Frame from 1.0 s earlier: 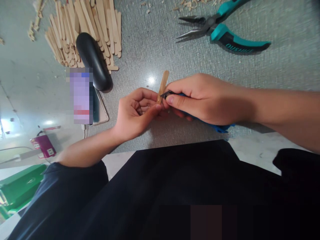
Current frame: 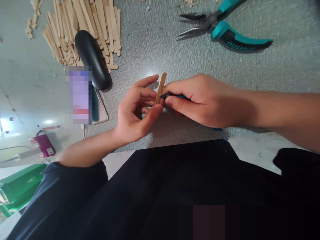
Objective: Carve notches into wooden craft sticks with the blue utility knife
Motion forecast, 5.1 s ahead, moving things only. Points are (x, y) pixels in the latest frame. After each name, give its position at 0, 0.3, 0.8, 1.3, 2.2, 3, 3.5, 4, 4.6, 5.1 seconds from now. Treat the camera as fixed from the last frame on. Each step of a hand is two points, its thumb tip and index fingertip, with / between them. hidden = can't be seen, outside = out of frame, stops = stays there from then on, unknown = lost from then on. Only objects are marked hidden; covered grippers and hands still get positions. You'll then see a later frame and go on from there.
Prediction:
blue utility knife: (189, 103) (189, 103) (190, 107) (191, 108) (194, 124) (193, 118) (192, 117) (192, 112) (189, 106) (188, 103)
left hand: (163, 111)/(159, 101) (165, 102)/(158, 102) (168, 105)/(159, 103) (169, 104)/(160, 103) (160, 105)/(156, 108) (165, 108)/(158, 106) (166, 105)/(157, 104) (169, 109)/(160, 104) (170, 114)/(160, 102) (165, 110)/(162, 103)
right hand: (162, 101)/(173, 111) (163, 103)/(175, 111) (164, 102)/(180, 107) (163, 103)/(181, 107) (160, 105)/(174, 114) (158, 106)/(175, 117) (161, 101)/(173, 114) (161, 101)/(176, 112) (161, 101)/(174, 111) (161, 103)/(173, 111)

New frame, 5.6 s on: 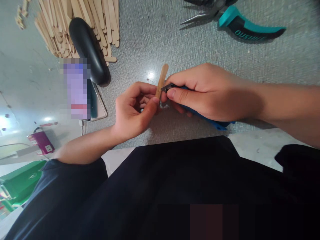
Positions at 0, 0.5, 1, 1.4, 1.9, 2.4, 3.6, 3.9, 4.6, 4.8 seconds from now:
wooden craft stick: (161, 83) (161, 82) (166, 86) (164, 86) (163, 87) (164, 88) (158, 87) stops
blue utility knife: (195, 109) (192, 94) (199, 83) (205, 77) (202, 79) (198, 82) (190, 107) (191, 110) stops
left hand: (164, 98)/(158, 97) (163, 96)/(159, 98) (168, 96)/(158, 104) (149, 82)/(148, 89) (152, 86)/(149, 85) (162, 95)/(161, 98) (166, 100)/(159, 101) (166, 100)/(159, 101) (165, 102)/(162, 102) (165, 101)/(163, 101)
right hand: (163, 95)/(170, 108) (164, 85)/(169, 95) (170, 77)/(178, 85) (178, 76)/(186, 83) (177, 77)/(184, 83) (172, 79)/(182, 89) (164, 97)/(178, 108) (164, 97)/(177, 108) (163, 97)/(181, 108) (164, 97)/(183, 107)

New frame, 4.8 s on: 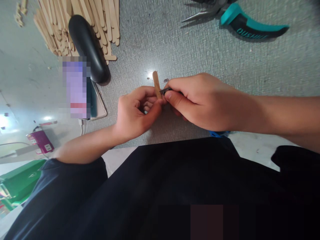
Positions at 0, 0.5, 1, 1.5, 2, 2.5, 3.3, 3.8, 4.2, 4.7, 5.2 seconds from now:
blue utility knife: (193, 111) (191, 110) (192, 111) (193, 115) (196, 116) (203, 116) (204, 112) (194, 109) (195, 113) (197, 117) (202, 114)
left hand: (165, 100)/(163, 101) (165, 101)/(165, 99) (165, 100)/(164, 101) (162, 100)/(159, 104) (160, 102)/(157, 107) (164, 103)/(163, 106) (169, 102)/(163, 104) (166, 99)/(162, 103) (165, 100)/(161, 104) (162, 101)/(156, 108) (164, 100)/(159, 107)
right hand: (164, 96)/(183, 106) (164, 94)/(182, 104) (163, 94)/(180, 104) (165, 96)/(176, 105) (163, 97)/(178, 107) (162, 99)/(185, 116) (157, 96)/(178, 112) (162, 95)/(177, 112) (160, 95)/(177, 108) (164, 97)/(177, 106) (158, 98)/(179, 115)

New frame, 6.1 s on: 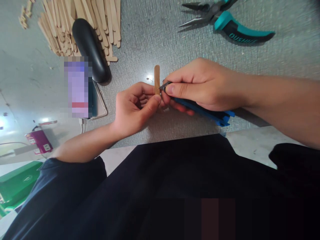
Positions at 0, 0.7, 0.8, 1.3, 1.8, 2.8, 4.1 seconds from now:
wooden craft stick: (157, 81) (159, 85) (160, 84) (161, 88) (158, 82) (160, 83) (165, 81)
blue utility knife: (198, 107) (194, 112) (196, 112) (197, 108) (192, 107) (193, 111) (190, 91)
left hand: (167, 96)/(160, 102) (164, 98)/(163, 102) (165, 98)/(163, 103) (165, 101)/(160, 108) (165, 97)/(161, 101) (163, 97)/(161, 102) (166, 104)/(166, 95)
right hand: (158, 94)/(169, 108) (161, 94)/(175, 106) (161, 93)/(175, 109) (162, 101)/(180, 114) (164, 92)/(175, 108) (161, 92)/(175, 104) (159, 97)/(184, 101)

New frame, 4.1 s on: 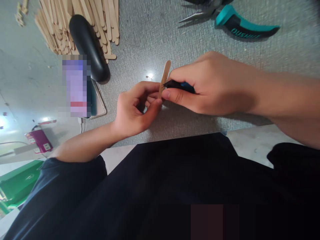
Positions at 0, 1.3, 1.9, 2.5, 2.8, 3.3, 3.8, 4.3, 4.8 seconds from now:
wooden craft stick: (164, 79) (163, 75) (169, 80) (172, 81) (173, 81) (158, 71) (162, 77) (167, 80) (161, 75)
blue utility knife: (190, 89) (190, 90) (190, 97) (192, 104) (192, 104) (190, 123) (188, 90) (189, 95) (189, 93)
left hand: (166, 102)/(165, 93) (162, 94)/(156, 100) (164, 101)/(161, 108) (166, 105)/(162, 112) (175, 111)/(160, 114) (165, 94)/(153, 105) (163, 98)/(156, 106) (160, 102)/(159, 110) (165, 95)/(153, 104)
right hand: (158, 95)/(184, 99) (160, 87)/(182, 94) (163, 92)/(187, 98) (158, 97)/(185, 113) (162, 97)/(188, 113) (161, 117)/(186, 127) (158, 93)/(183, 97) (161, 94)/(186, 97) (160, 99)/(183, 106)

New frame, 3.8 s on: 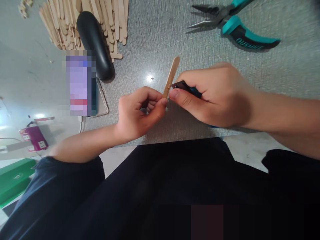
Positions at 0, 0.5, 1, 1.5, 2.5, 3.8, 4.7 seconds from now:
wooden craft stick: (170, 79) (174, 82) (169, 77) (170, 76) (170, 76) (163, 83) (177, 82)
blue utility knife: (195, 93) (195, 99) (196, 97) (192, 95) (193, 95) (201, 106) (227, 55)
left hand: (169, 100)/(160, 108) (165, 104)/(164, 111) (172, 97)/(158, 105) (167, 97)/(164, 101) (165, 96)/(163, 99) (163, 98)/(161, 91) (160, 98)/(161, 102)
right hand: (164, 95)/(188, 101) (167, 96)/(191, 101) (167, 101)/(188, 109) (168, 91)/(172, 100) (172, 95)/(179, 103) (177, 89)/(178, 95) (206, 44)/(210, 47)

